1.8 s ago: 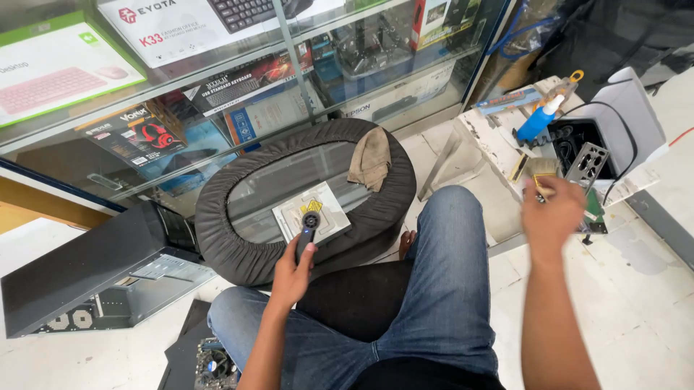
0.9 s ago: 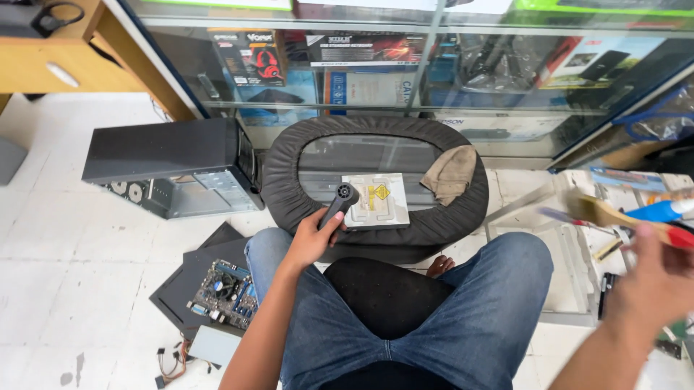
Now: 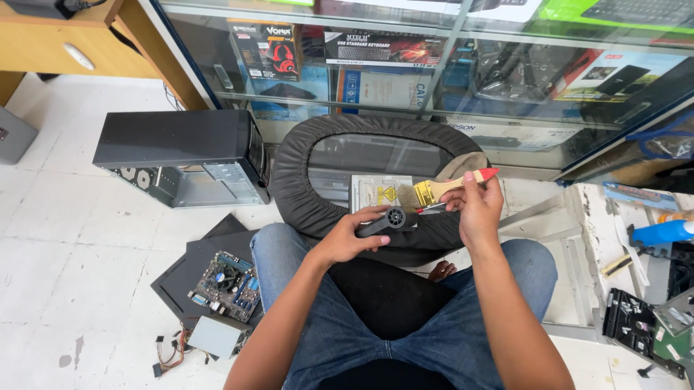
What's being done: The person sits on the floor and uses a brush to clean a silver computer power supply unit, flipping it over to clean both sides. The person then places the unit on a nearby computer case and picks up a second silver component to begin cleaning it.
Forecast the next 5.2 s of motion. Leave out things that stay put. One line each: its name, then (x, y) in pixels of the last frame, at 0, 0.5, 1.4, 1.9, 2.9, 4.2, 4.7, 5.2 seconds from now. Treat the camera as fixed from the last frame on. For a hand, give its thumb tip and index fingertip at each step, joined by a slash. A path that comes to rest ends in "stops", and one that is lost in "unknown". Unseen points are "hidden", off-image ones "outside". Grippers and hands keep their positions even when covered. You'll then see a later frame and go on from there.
wooden paintbrush with red tip: (445, 187) (451, 188) (441, 251) (656, 291) (635, 196) (411, 173) (385, 172) (355, 186)
black handheld air blower: (384, 223) (390, 223) (406, 226) (391, 214) (361, 205) (338, 216) (332, 222) (328, 223)
small screwdriver with clear and red handle: (425, 210) (430, 211) (453, 212) (641, 260) hidden (627, 266) stops
left hand: (391, 239)/(391, 223) (395, 238)/(390, 244) (404, 244)/(400, 246) (389, 231)/(389, 233) (360, 216)/(368, 216) (335, 211)/(343, 229) (328, 216)/(341, 234) (319, 220)/(333, 235)
right hand: (470, 175)/(472, 172) (478, 174)/(477, 175) (434, 226)/(435, 223) (633, 266)/(642, 269) (628, 195)/(617, 206) (413, 165)/(419, 159) (382, 168)/(386, 160) (357, 180)/(356, 171)

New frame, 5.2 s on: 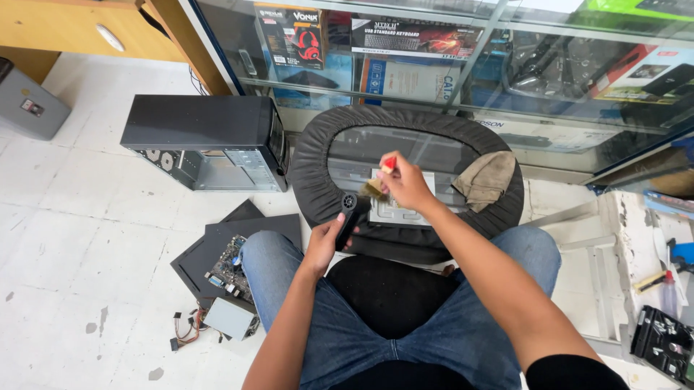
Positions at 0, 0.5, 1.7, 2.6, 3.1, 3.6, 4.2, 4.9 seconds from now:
wooden paintbrush with red tip: (380, 180) (391, 184) (440, 201) (392, 197) (396, 186) (410, 170) (436, 173) (398, 155)
black handheld air blower: (350, 216) (347, 215) (392, 248) (398, 251) (398, 249) (397, 249) (393, 245) (391, 248)
left hand: (342, 213)/(355, 229) (340, 211)/(355, 226) (393, 251)/(395, 244) (398, 265)/(395, 244) (397, 263)/(396, 242) (397, 261)/(395, 243) stops
right hand: (382, 174)/(381, 165) (399, 175)/(396, 164) (447, 198)/(446, 187) (396, 187)/(399, 181) (400, 178)/(400, 169) (411, 162)/(414, 155) (432, 159)/(446, 146) (402, 147)/(406, 143)

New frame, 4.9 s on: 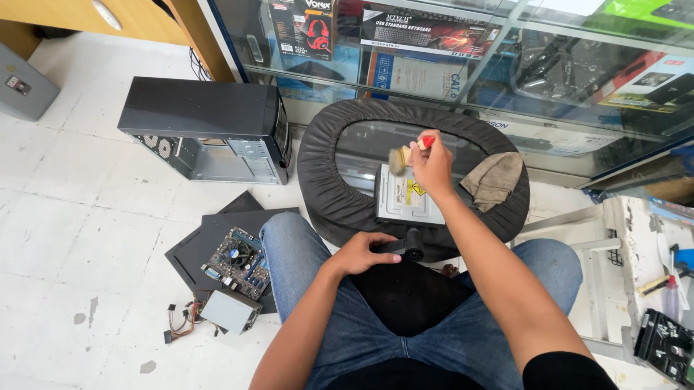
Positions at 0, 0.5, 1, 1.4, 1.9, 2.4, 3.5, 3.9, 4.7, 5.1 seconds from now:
wooden paintbrush with red tip: (410, 153) (400, 176) (398, 174) (404, 168) (451, 167) (416, 157) (410, 198) (456, 185) (411, 181) (397, 202)
black handheld air blower: (401, 246) (392, 238) (375, 226) (379, 231) (387, 236) (389, 240) (386, 230) (389, 223) (396, 238) (419, 255)
left hand: (402, 260)/(399, 240) (393, 249)/(388, 232) (378, 236)/(371, 223) (380, 242)/(374, 229) (385, 245)/(381, 232) (388, 249)/(384, 236) (387, 245)/(382, 222) (386, 239)/(385, 215) (394, 256)/(391, 234) (417, 269)/(412, 251)
right hand: (414, 144)/(419, 141) (401, 163)/(401, 158) (399, 165)/(399, 161) (405, 162)/(404, 157) (454, 156)/(459, 156) (416, 149)/(420, 146) (410, 199)/(406, 192) (453, 184)/(452, 178) (417, 173)/(414, 162) (401, 194)/(398, 187)

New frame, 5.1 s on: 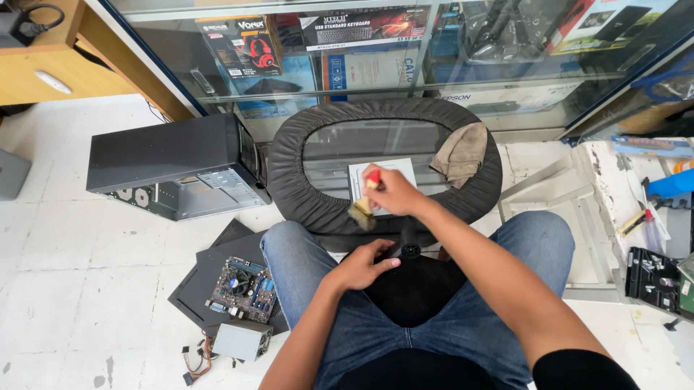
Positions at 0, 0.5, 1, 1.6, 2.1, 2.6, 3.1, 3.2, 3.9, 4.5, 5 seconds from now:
wooden paintbrush with red tip: (367, 199) (406, 172) (397, 155) (374, 176) (370, 185) (362, 178) (357, 162) (358, 182) (381, 155) (401, 184) (417, 162)
black handheld air blower: (399, 246) (381, 245) (371, 235) (357, 223) (356, 229) (361, 231) (361, 232) (361, 232) (368, 238) (371, 236) (376, 237)
left hand: (398, 260)/(392, 243) (381, 259)/(374, 243) (375, 250)/(366, 234) (361, 234)/(354, 224) (363, 234)/(354, 228) (369, 236)/(360, 230) (368, 240)/(361, 233) (367, 239)/(360, 233) (373, 245)/(368, 237) (377, 243)/(370, 236) (383, 246)/(375, 238)
right hand: (368, 191)/(364, 184) (403, 176)/(405, 171) (394, 150)/(397, 146) (369, 162)/(370, 157) (368, 172)/(366, 168) (361, 168)/(360, 162) (356, 153)/(361, 150) (350, 172)/(352, 168) (382, 146)/(386, 143) (402, 168)/(398, 164) (412, 153)/(411, 148)

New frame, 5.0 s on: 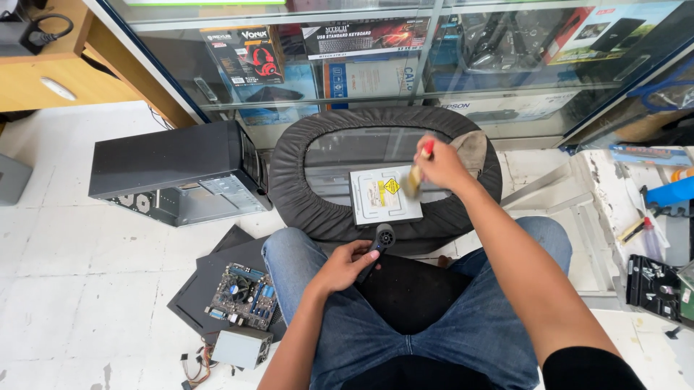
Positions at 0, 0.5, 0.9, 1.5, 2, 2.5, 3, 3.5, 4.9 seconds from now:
wooden paintbrush with red tip: (419, 169) (360, 167) (435, 152) (378, 201) (423, 178) (438, 196) (437, 194) (448, 173) (375, 156)
black handheld air blower: (378, 244) (383, 250) (379, 246) (382, 254) (378, 257) (371, 257) (373, 257) (367, 249) (371, 223)
silver metal drive with yellow label: (386, 195) (386, 195) (386, 195) (386, 195) (386, 195) (385, 197) (384, 194) (396, 186) (401, 187)
left hand: (385, 253)/(376, 244) (392, 258)/(384, 248) (384, 255)/(377, 245) (384, 267)/(372, 253) (380, 270)/(368, 256) (373, 269)/(361, 256) (375, 270)/(364, 254) (373, 260)/(366, 245) (377, 240)/(371, 220)
right hand: (414, 160)/(413, 156) (361, 162)/(362, 157) (429, 141)/(433, 136) (379, 196)/(378, 190) (419, 177)/(414, 176) (411, 234)/(393, 184) (406, 220)/(395, 189) (420, 193)/(412, 171) (374, 130)/(378, 146)

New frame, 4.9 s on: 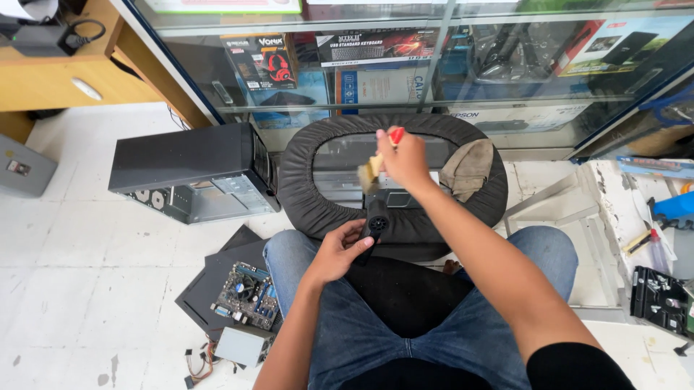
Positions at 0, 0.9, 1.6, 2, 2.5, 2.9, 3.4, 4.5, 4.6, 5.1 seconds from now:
wooden paintbrush with red tip: (378, 159) (421, 162) (457, 179) (448, 187) (450, 201) (444, 197) (437, 167) (378, 186) (384, 164) (398, 157)
black handheld air blower: (373, 224) (380, 230) (378, 232) (379, 237) (369, 235) (367, 234) (384, 237) (378, 238) stops
silver metal drive with yellow label: (403, 190) (403, 190) (403, 191) (396, 181) (398, 191) (391, 197) stops
left hand: (378, 240)/(373, 222) (384, 244)/(378, 226) (381, 246)/(376, 230) (383, 251)/(376, 233) (374, 247)/(369, 233) (369, 247)/(364, 233) (386, 247)/(379, 235) (379, 249)/(374, 237) (378, 249)/(373, 238) (373, 250)/(367, 237)
right hand: (378, 134)/(382, 149) (425, 136)/(425, 151) (425, 200)/(430, 163) (418, 166)/(427, 165) (425, 172)/(431, 185) (410, 172)/(420, 188) (421, 151)/(427, 160) (376, 162)/(379, 179) (385, 142)/(386, 161) (399, 135)/(408, 152)

